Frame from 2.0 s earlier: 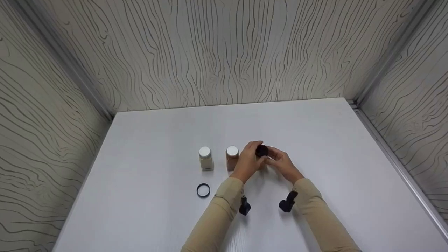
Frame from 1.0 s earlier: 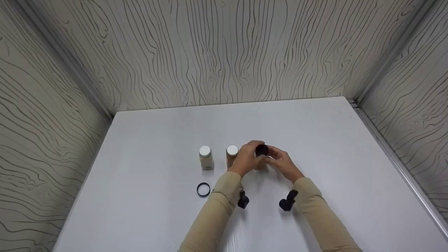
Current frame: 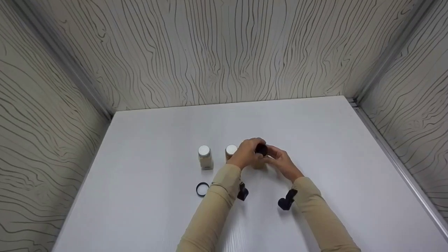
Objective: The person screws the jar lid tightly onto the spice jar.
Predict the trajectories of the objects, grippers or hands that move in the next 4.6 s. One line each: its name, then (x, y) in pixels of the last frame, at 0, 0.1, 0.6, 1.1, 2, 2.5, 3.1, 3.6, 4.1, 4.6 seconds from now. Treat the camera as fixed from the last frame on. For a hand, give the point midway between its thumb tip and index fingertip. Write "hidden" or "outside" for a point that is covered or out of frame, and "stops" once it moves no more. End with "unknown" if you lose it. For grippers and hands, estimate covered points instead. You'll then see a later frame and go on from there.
left hand: (269, 155) (269, 155) (269, 154) (270, 155) (269, 155) (268, 155) (264, 158) (261, 163) (257, 166) (251, 172)
right hand: (266, 158) (266, 158) (266, 158) (266, 158) (267, 158) (270, 159) (273, 167) (270, 173) (265, 176) (254, 179)

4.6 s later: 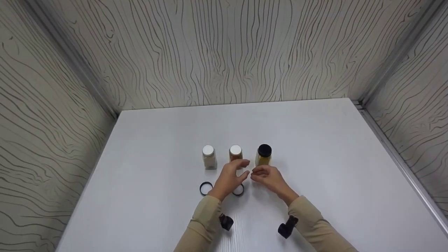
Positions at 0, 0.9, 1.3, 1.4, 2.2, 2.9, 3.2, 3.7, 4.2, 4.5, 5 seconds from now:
left hand: (255, 173) (244, 179) (242, 182) (241, 182) (241, 182) (242, 189) (244, 191) (245, 194) stops
right hand: (257, 180) (250, 173) (247, 168) (247, 165) (242, 160) stops

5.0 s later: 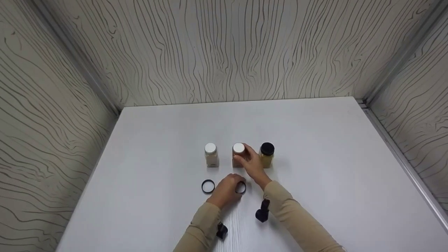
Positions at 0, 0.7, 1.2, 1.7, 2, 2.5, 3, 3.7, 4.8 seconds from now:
black jar lid: (240, 187) (238, 184) (237, 182) stops

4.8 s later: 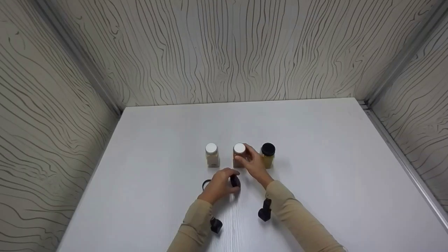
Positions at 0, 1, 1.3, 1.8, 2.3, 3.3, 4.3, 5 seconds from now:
black jar lid: (235, 181) (234, 181) (234, 180) (233, 177) (230, 170) (226, 157) (231, 146) (236, 146)
left hand: (245, 187) (243, 186) (243, 186) (241, 183) (238, 177) (233, 163) (239, 151) (244, 151)

